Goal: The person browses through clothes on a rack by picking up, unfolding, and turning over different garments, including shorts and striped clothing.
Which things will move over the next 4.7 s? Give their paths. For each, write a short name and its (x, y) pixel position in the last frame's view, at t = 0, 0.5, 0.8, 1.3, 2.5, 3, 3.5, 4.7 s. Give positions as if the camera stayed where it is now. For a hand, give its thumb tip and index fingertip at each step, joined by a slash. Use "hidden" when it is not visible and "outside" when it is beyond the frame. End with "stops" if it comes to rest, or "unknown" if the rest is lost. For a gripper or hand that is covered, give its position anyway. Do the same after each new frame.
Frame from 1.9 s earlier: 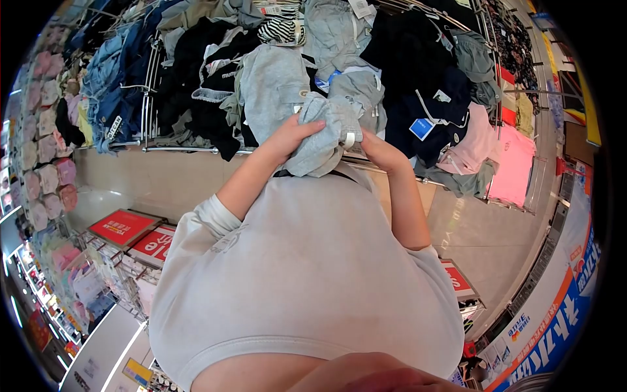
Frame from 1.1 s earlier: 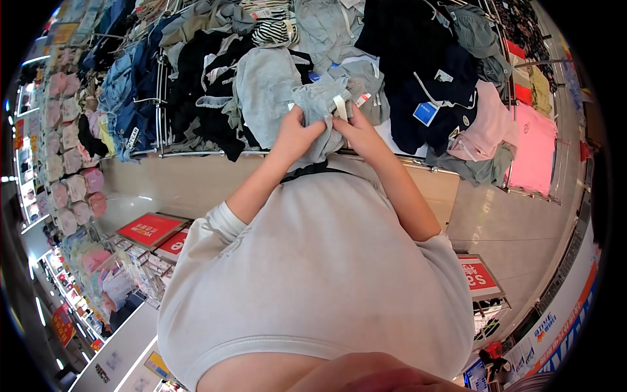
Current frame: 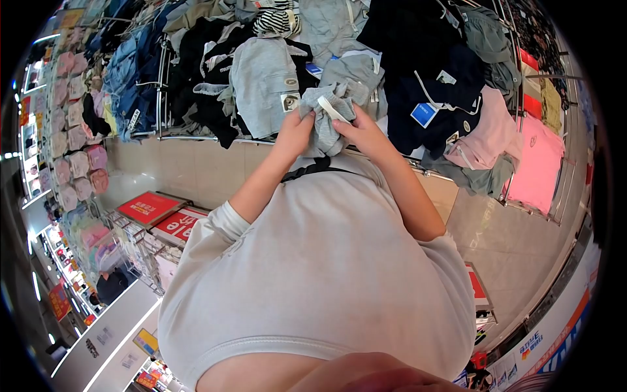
gray shorts with white drawstring: (326, 118) (337, 101) (342, 114) (358, 21) (357, 6) stops
light gray shorts with picture tag: (265, 84) (265, 84) (265, 84) (266, 86) (329, 92) (287, 83) (353, 80) (370, 46)
olive green shorts: (225, 99) (225, 99) (225, 99) (225, 99) (225, 99) (225, 99) (302, 80) (334, 83)
left hand: (314, 113)/(321, 107) (318, 136)/(323, 120) (288, 131)/(301, 117) (238, 105)/(230, 94) (304, 107)/(299, 81) (260, 95)/(242, 83) (333, 99)/(325, 77) (292, 87)/(293, 80)
right hand: (332, 121)/(332, 103) (320, 114)/(331, 97) (328, 109)/(329, 99) (337, 36)/(344, 29) (339, 106)/(340, 106) (353, 112)/(354, 111) (368, 96)/(377, 96) (357, 98)/(374, 84)

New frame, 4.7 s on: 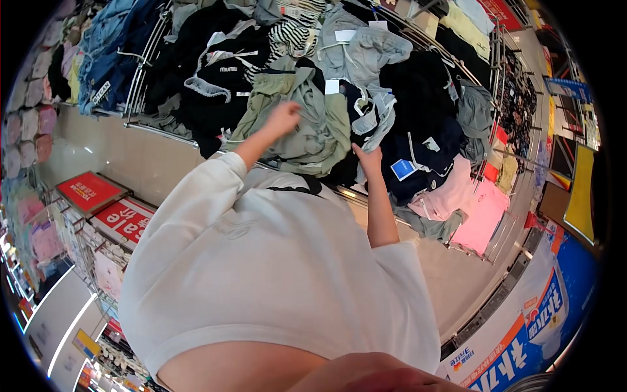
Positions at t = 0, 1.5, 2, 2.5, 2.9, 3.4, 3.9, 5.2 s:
olive green shorts: (336, 122) (340, 114) (333, 112) (306, 104) stops
black shorts with gray trim: (211, 83) (211, 83) (211, 83) (213, 78) (184, 77) (184, 71) (148, 93) (152, 87)
tan shorts: hidden (244, 129) (244, 129) (244, 129) (203, 110) (194, 102) (194, 102) (195, 120)
black and white striped pants: (292, 37) (292, 37) (292, 37) (292, 37) (292, 37) (292, 37) (292, 37) (280, 80)
left hand: (297, 116)/(298, 107) (354, 165)/(364, 138) (309, 154)/(314, 140) (227, 115)/(233, 92) (156, 79)/(157, 70) (164, 99)/(158, 78) (167, 59)/(167, 46) (206, 118)/(211, 115)
right hand: (354, 145)/(371, 135) (392, 144)/(400, 139) (323, 162)/(320, 155) (249, 132)/(248, 119) (236, 109)/(238, 95) (220, 47)/(249, 39) (144, 85)/(140, 77) (271, 70)/(271, 67)

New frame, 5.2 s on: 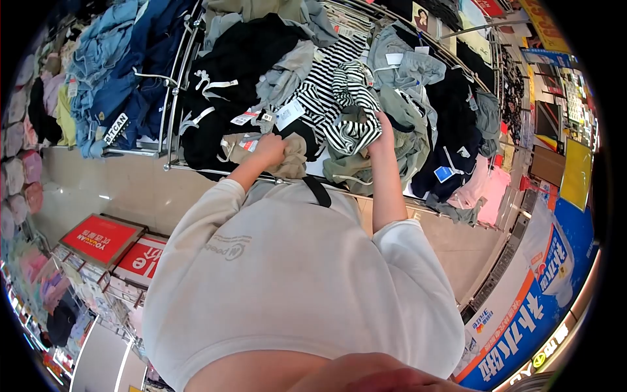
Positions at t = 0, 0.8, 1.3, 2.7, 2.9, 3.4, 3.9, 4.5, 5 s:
tan shorts: (269, 154) (265, 142) stops
black and white striped pants: (353, 108) (313, 133) (290, 96) (324, 158) (321, 160) (316, 146) (301, 200) (319, 164) (363, 118)
left hand: (280, 151)/(283, 146) (277, 73)/(299, 63) (271, 90)/(290, 68) (283, 182)/(284, 176) (276, 178)/(280, 177) (269, 142)/(274, 135) (267, 250)/(288, 229) (289, 177)/(291, 164) (355, 143)/(368, 121)
right hand: (375, 110)/(371, 106) (351, 207)/(344, 180) (342, 187)/(343, 167) (352, 193)/(346, 183) (359, 192)/(364, 176) (376, 166)/(377, 151) (344, 239)/(337, 224) (362, 195)/(372, 186) (474, 192)/(482, 166)

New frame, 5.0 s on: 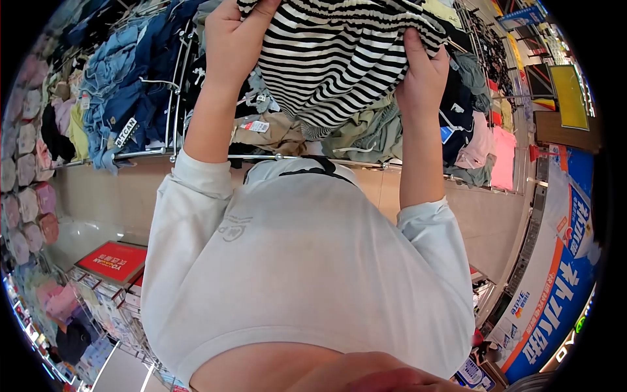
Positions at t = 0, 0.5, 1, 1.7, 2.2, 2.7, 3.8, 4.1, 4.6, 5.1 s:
black and white striped pants: (331, 59) (356, 67) (368, 98) (366, 129) (334, 113) (341, 145) (346, 147) (339, 146) stops
left hand: outside (287, 5)/outside (343, 63)/(352, 58) (374, 152)/(378, 139) (364, 174)/(364, 163) (362, 169)/(367, 153) (371, 156)/(367, 140) (360, 153)/(356, 136) (364, 153)/(359, 135) (364, 160)/(359, 140)
right hand: (414, 33)/(413, 18) (468, 71)/(484, 57) (465, 110)/(456, 95) (450, 151)/(444, 137) (367, 217)/(370, 201) (422, 188)/(410, 183) (380, 181)/(383, 165) (367, 164)/(370, 159) (380, 159)/(382, 145) (381, 167)/(387, 142)

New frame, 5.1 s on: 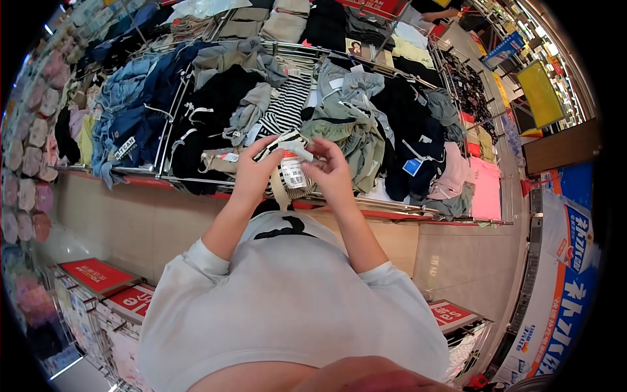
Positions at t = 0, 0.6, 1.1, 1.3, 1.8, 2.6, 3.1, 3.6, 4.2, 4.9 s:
olive green shorts: (348, 142) (348, 142) (348, 142) (348, 142) (348, 142) (348, 142) (351, 145) (362, 145) (371, 144) (371, 144)
black and white striped pants: (289, 167) (274, 167) (291, 162) (309, 153) (268, 139) (301, 111) (303, 105) stops
left hand: (283, 152)/(282, 139) (261, 138)/(265, 120) (274, 154)/(262, 139) (307, 175)/(303, 153) (277, 112)/(269, 102) (328, 129)/(319, 111) (347, 178)/(346, 155) (350, 157)/(348, 146) (386, 173)/(388, 158) (382, 173)/(377, 159)
right hand: (306, 165)/(312, 144) (289, 209)/(285, 195) (310, 166)/(310, 160) (319, 136)/(317, 132) (336, 165)/(334, 156) (372, 204)/(370, 200) (380, 200)/(377, 195) (405, 196)/(400, 192) (462, 183)/(461, 180) (450, 182)/(458, 171)

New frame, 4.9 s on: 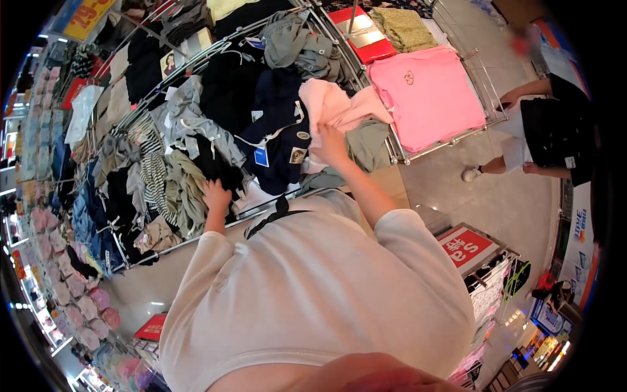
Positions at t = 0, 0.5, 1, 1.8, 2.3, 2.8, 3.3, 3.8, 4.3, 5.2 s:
navy shorts with blue tag: (276, 145) (276, 145) (276, 145) (276, 145) (276, 145) (272, 153) (272, 159) (286, 125) (315, 138) (269, 135)
black garment with white tag: (218, 169) (214, 160) (205, 183) (198, 172) (198, 172) (198, 172) (198, 172) (198, 172) (198, 172) hidden
left hand: (227, 191)/(218, 179) (242, 186)/(240, 167) (205, 185)/(197, 172) (244, 168)/(238, 147) (225, 172)/(225, 166) (261, 179)/(249, 157) (272, 156)/(278, 159) (283, 165)/(281, 149) (282, 172)/(276, 138) (245, 121)/(238, 104)
right hand: (313, 149)/(320, 126) (294, 188)/(294, 175) (297, 191)/(299, 181) (280, 162)/(277, 147) (304, 160)/(305, 157) (297, 167)/(300, 161) (278, 194)/(279, 185) (325, 145)/(310, 146) (320, 127)/(302, 130) (315, 152)/(309, 115)

